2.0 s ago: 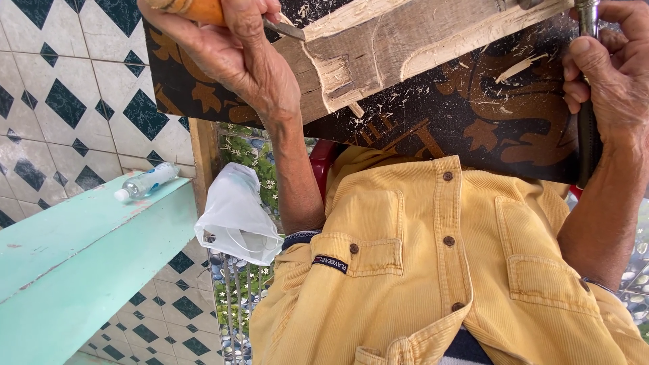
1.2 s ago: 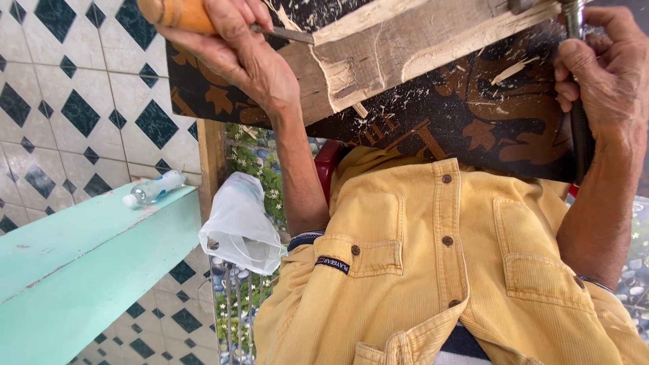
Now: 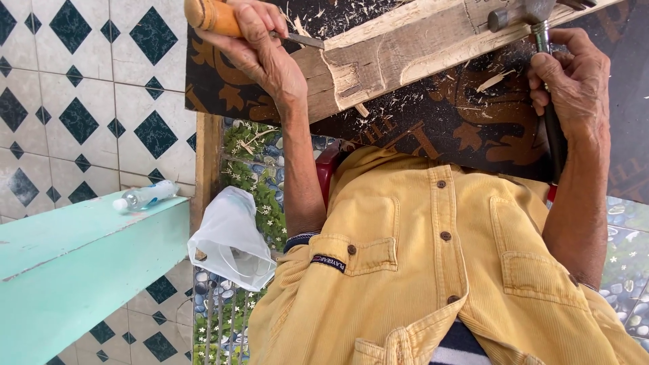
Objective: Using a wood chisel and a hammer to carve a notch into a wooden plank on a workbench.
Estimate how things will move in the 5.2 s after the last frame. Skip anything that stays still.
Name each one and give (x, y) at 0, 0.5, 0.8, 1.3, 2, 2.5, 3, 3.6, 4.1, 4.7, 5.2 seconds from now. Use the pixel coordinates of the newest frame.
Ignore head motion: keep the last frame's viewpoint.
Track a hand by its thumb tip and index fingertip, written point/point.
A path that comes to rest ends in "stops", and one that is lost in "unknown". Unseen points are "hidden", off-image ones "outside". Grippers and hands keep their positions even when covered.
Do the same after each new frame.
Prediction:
wood chisel with orange wooden handle: (241, 23) (241, 34) (239, 33) (242, 16) (245, 19) (243, 18) (239, 26) (229, 30) (310, 35) (319, 34) (291, 11)
left hand: (247, 21)/(198, 8) (224, 24)/(204, 7) (217, 27)/(200, 9) (251, 17)/outside (253, 16)/(206, 6) (252, 21)/(197, 9) (214, 22)/(229, 22) (223, 32)/(217, 14) (330, 33)/(316, 17) (323, 46)/(316, 31) (294, 17)/outside

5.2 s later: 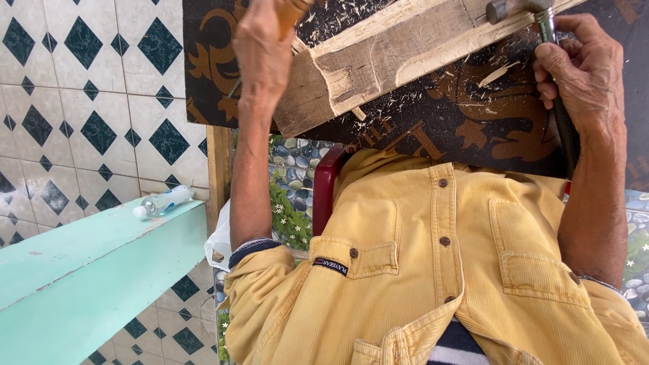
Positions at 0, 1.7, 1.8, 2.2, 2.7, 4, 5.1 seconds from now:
wood chisel with orange wooden handle: (284, 20) hidden (375, 20) (381, 18) (394, 21) outside outside
claw hammer with black grip: (554, 73) (554, 70) (553, 68) (551, 64) (554, 59) (571, 9) outside
right hand: (541, 47)/(543, 31) (540, 40)/(545, 30) (542, 39)/(544, 29) (538, 35)/(543, 26) (542, 36)/(548, 28) outside outside

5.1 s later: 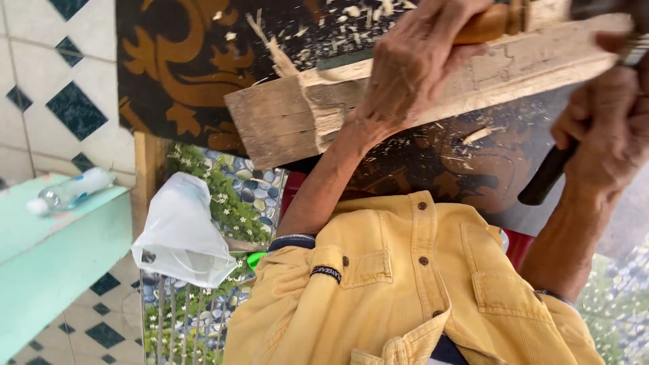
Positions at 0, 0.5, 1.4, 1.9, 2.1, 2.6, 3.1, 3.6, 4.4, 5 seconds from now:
wood chisel with orange wooden handle: (421, 35) (427, 39) (408, 33) (405, 34) (408, 34) (409, 35) (409, 35) (410, 32) (280, 44) (260, 37)
claw hammer with black grip: (603, 101) (592, 126) (557, 100) (554, 103) (548, 100) (537, 102) (546, 100) (576, 115) (522, 116) (516, 118)
left hand: (481, 41)/(474, 1) (487, 45)/outside (474, 40)/outside (463, 35)/(445, 5) (465, 35)/(446, 5) (461, 38)/(439, 15) (462, 37)/(439, 22) (457, 35)/outside (232, 14)/outside (223, 26)/outside
right hand: (612, 67)/(597, 48) (618, 83)/(598, 61) (571, 70)/(550, 55) (561, 68)/(535, 59) (557, 61)/(535, 55) (543, 62)/(517, 59) (554, 62)/(531, 55) (608, 54)/(580, 35) (520, 82)/(506, 72) (516, 85)/(504, 73)

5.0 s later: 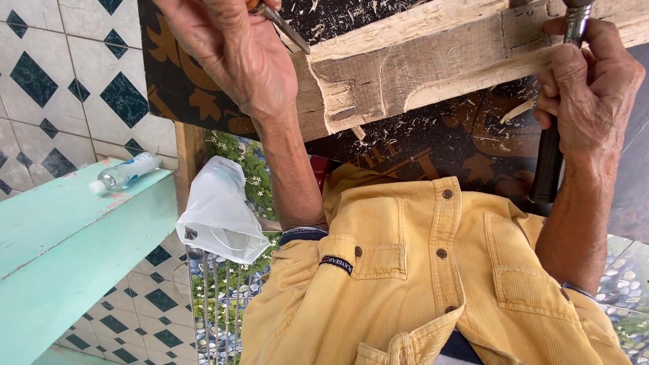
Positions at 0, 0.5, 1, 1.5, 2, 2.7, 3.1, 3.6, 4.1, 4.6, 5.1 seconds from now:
wood chisel with orange wooden handle: (260, 7) (339, 30) (299, 7) outside outside outside outside outside (256, 39) (212, 71) outside
claw hammer with black grip: (563, 83) (565, 84) (564, 85) (563, 75) (565, 82) (573, 74) (571, 74) (571, 74) (568, 74) (564, 78) (568, 66)
left hand: outside outside/(425, 2) unknown
right hand: (564, 41)/(551, 29) (564, 41)/(551, 27) (561, 40)/(547, 28) (561, 41)/(551, 27) (569, 35)/(559, 16) (568, 41)/(561, 23) (565, 37)/(557, 22) (568, 30)/(556, 21) (567, 27)/(558, 18) (561, 29)/(552, 19) (565, 24)/(557, 13)

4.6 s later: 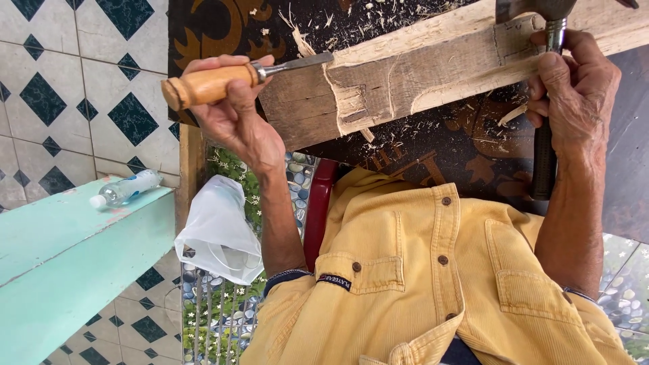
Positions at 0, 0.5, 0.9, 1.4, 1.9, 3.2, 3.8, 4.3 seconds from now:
wood chisel with orange wooden handle: (246, 75) outside outside outside outside outside outside (238, 39)
claw hammer with black grip: (550, 89) (552, 79) (556, 73) (554, 73) (555, 71) (555, 78) (556, 79) (556, 85)
left hand: (233, 81)/(212, 68) (329, 14)/outside outside outside outside outside outside (195, 97)/(267, 37)
right hand: (544, 47)/(535, 41) (546, 44)/(538, 36) (551, 43)/(544, 36) (550, 44)/(542, 36) (549, 43)/(543, 38) (550, 55)/(542, 49) (550, 57)/(542, 51) (551, 64)/(543, 57)

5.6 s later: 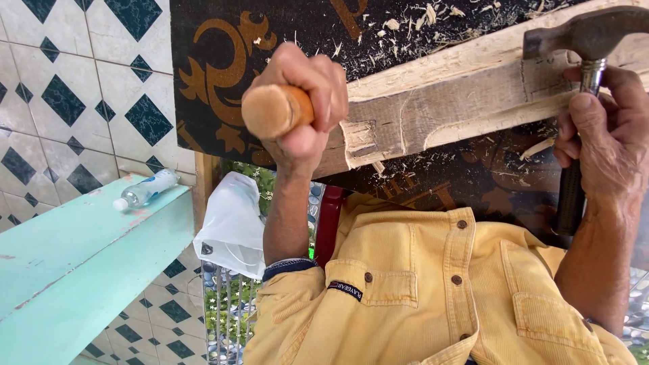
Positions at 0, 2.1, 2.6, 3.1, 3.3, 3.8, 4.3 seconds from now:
wood chisel with orange wooden handle: (292, 107) (319, 80) (322, 84) (325, 94) (346, 159) (394, 183) (227, 153)
claw hammer with black grip: (582, 120) hidden (462, 77) (540, 74) (557, 74) (575, 93) (568, 93)
left hand: (305, 141)/(326, 115) (363, 53)/(369, 45) (364, 58)/(372, 46) (371, 73)/(372, 64) (368, 149)/(390, 115) (441, 186)/(454, 181) (262, 137)/(274, 112)

